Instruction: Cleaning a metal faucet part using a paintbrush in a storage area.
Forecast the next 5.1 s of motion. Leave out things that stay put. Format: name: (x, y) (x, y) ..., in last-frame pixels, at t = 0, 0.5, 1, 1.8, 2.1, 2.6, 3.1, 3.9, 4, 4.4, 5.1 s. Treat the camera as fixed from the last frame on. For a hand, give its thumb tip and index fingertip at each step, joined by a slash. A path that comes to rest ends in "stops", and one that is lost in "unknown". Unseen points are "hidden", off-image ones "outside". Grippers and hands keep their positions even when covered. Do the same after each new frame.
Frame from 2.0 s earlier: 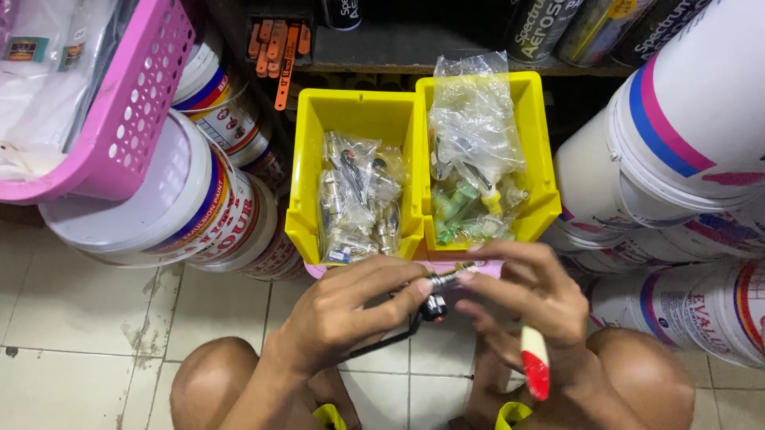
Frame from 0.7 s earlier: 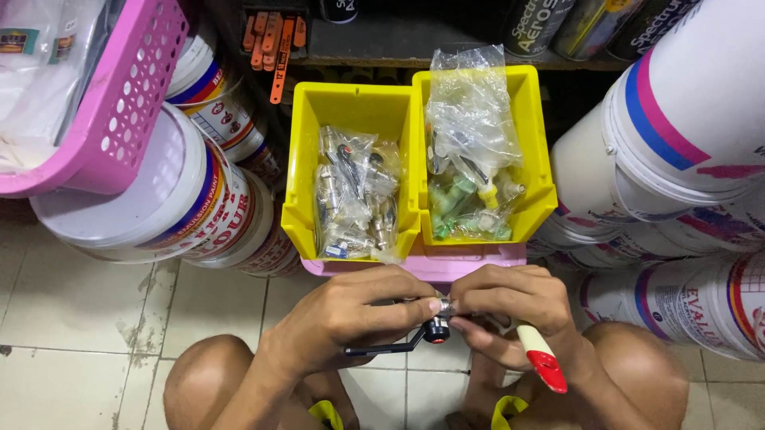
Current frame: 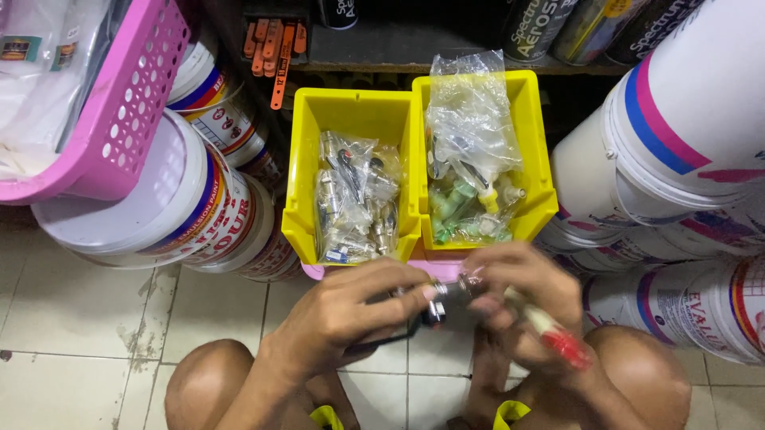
metal faucet with black lever: (435, 296) (405, 246) (390, 229) (400, 233) (412, 232) (415, 240) (417, 243) (408, 232) (399, 229) (408, 235) (409, 245)
paintbrush with red-tipped cream handle: (532, 315) (526, 300) (504, 315) (505, 299) (514, 298) (524, 307) (532, 302) (512, 295) (484, 319) (503, 312) (520, 291)
left hand: (412, 318)/(430, 293) (398, 257)/(398, 256) (391, 255)/(376, 245) (398, 259)/(397, 241) (409, 268)/(406, 219) (402, 285)/(426, 222) (402, 290)/(428, 223) (384, 261)/(415, 202) (383, 255)/(410, 200) (382, 260)/(407, 213) (397, 258)/(400, 235)
right hand: (489, 295)/(479, 275) (486, 278)/(468, 251) (467, 303)/(455, 272) (468, 288)/(471, 256) (473, 280)/(475, 253) (495, 285)/(484, 263) (512, 288)/(493, 270) (486, 290)/(479, 258) (451, 310)/(437, 292) (473, 297)/(459, 274) (493, 281)/(473, 264)

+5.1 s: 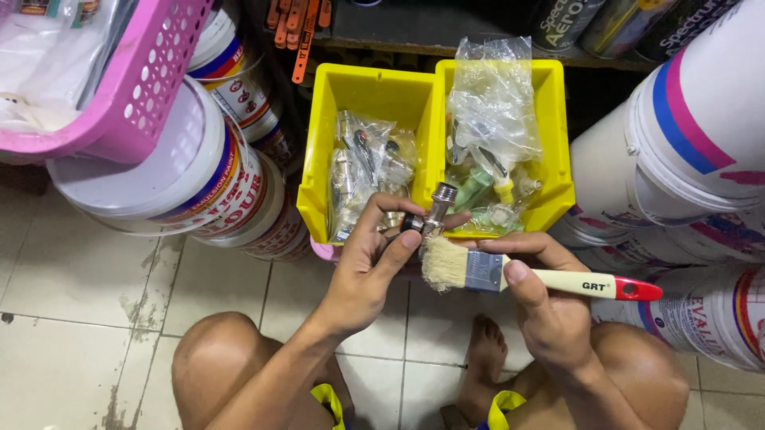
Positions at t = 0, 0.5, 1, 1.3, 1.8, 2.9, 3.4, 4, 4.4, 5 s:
metal faucet with black lever: (429, 225) (413, 218) (413, 219) (407, 211) (412, 213) (415, 214) (408, 210) (405, 213) stops
paintbrush with red-tipped cream handle: (540, 278) (523, 279) (475, 315) (511, 317) (517, 293) (518, 274) (496, 296) (501, 296) stops
left hand: (416, 238)/(419, 214) (401, 230)/(403, 206) (396, 225)/(402, 205) (390, 224)/(395, 202) (403, 226)/(401, 203) (401, 229)/(401, 200) (403, 228)/(397, 203) (389, 222)/(396, 203) stops
right hand: (513, 267)/(492, 249) (489, 271)/(480, 241) (447, 324)/(417, 308) (485, 324)/(455, 314) (493, 300)/(476, 293) (493, 275)/(484, 257) (476, 311)/(465, 303) (480, 316)/(464, 305) (483, 310)/(467, 300) (480, 312)/(459, 296)

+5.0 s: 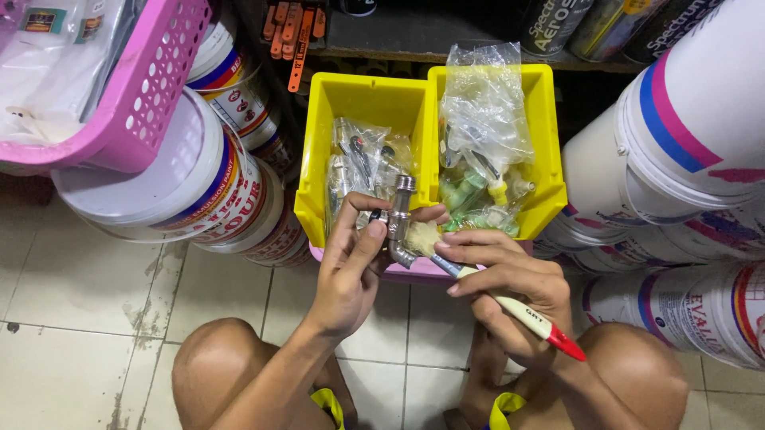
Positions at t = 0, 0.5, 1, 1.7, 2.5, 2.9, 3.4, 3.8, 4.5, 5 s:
paintbrush with red-tipped cream handle: (495, 294) (504, 282) (508, 270) (508, 275) (509, 273) (508, 274) (501, 276) (499, 279) (497, 282) (486, 303)
left hand: (379, 226)/(388, 212) (388, 234)/(387, 213) (398, 238)/(392, 212) (389, 231)/(390, 208) stops
right hand: (474, 314)/(453, 298) (487, 294)/(476, 293) (501, 284)/(496, 277) (485, 277)/(477, 271) (484, 271)/(478, 264) (484, 271)/(477, 265) (480, 280)/(470, 272) (478, 286)/(469, 276) (475, 289)/(466, 282) (467, 314)/(452, 306)

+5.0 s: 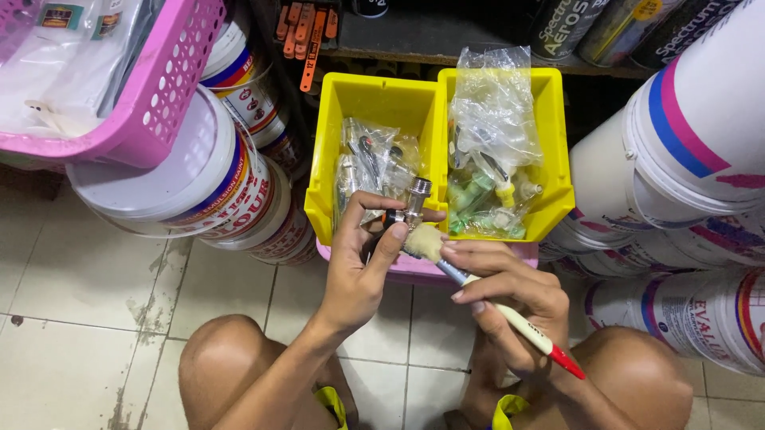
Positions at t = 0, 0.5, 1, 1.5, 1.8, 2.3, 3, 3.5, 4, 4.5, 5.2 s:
paintbrush with red-tipped cream handle: (494, 303) (476, 302) (497, 287) (470, 302) (472, 306) (473, 310) (471, 315) (477, 310) (465, 314) (509, 290) (512, 290)
left hand: (404, 231)/(399, 210) (388, 222)/(393, 201) (389, 220)/(398, 204) (396, 228)/(408, 218) (399, 228)/(411, 221) (400, 229)/(412, 223) (401, 225)/(411, 213) (394, 222)/(402, 210) (394, 221)/(398, 204) (419, 251)/(402, 187) (425, 255)/(405, 199)
right hand: (474, 314)/(459, 306) (457, 321)/(440, 306) (470, 301)/(456, 282) (449, 322)/(433, 299) (454, 324)/(436, 306) (454, 328)/(438, 312) (445, 331)/(433, 314) (457, 328)/(437, 308) (451, 326)/(431, 309) (490, 290)/(483, 252) (490, 286)/(471, 249)

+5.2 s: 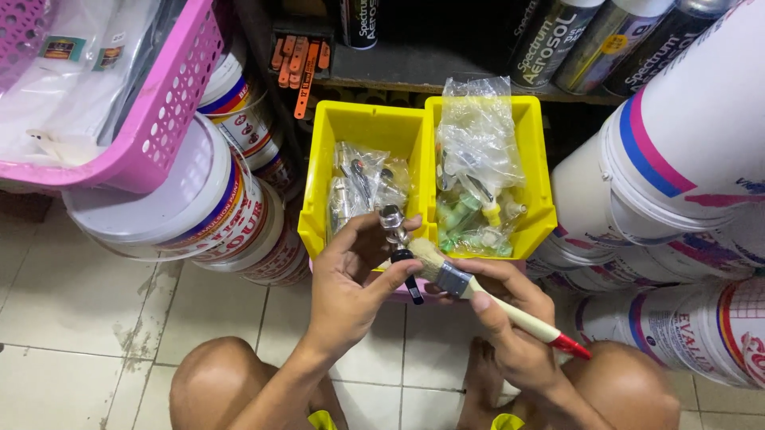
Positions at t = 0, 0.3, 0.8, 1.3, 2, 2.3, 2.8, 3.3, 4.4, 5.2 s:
metal faucet with black lever: (398, 242) (411, 249) (395, 258) (390, 258) (394, 234) (399, 229) (418, 247) (390, 246) (385, 236) (388, 248)
paintbrush with red-tipped cream handle: (498, 303) (513, 287) (503, 309) (462, 358) (506, 305) (491, 300) (458, 340) (446, 345) (461, 329) (477, 298)
left hand: (415, 272)/(395, 218) (430, 279)/(416, 227) (427, 278)/(404, 242) (422, 277)/(396, 240) (390, 253)/(399, 219) (399, 257)/(403, 217) (410, 283)/(397, 256) (398, 278)/(376, 241) (379, 283)/(362, 192) (366, 237)/(405, 210)
right hand: (477, 299)/(459, 265) (502, 283)/(479, 251) (477, 305)/(466, 274) (463, 386)/(465, 350) (480, 313)/(473, 289) (468, 308)/(449, 286) (438, 334)/(425, 313) (427, 332)/(417, 314) (439, 314)/(431, 293) (447, 294)/(439, 275)

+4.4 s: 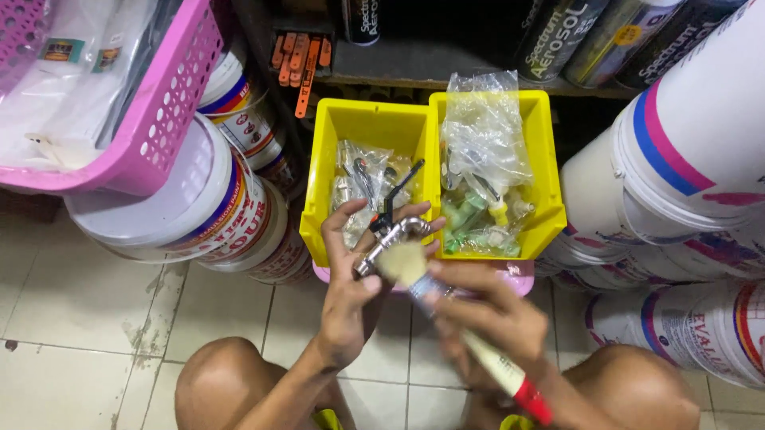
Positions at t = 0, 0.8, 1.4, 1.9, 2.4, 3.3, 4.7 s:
paintbrush with red-tipped cream handle: (465, 333) (482, 301) (450, 345) (499, 298) (488, 323) (511, 287) (479, 321)
left hand: (380, 287)/(363, 194) (368, 239)/(407, 211) (375, 238)/(405, 205) (381, 240)/(412, 207) (384, 245)/(417, 214) (379, 241)/(410, 206) (362, 232)/(398, 206)
right hand: (442, 317)/(434, 296) (450, 297)/(442, 277) (431, 341)/(413, 312) (462, 292)/(461, 270) (465, 312)/(456, 292) (484, 278)/(462, 271) (454, 320)/(437, 312)

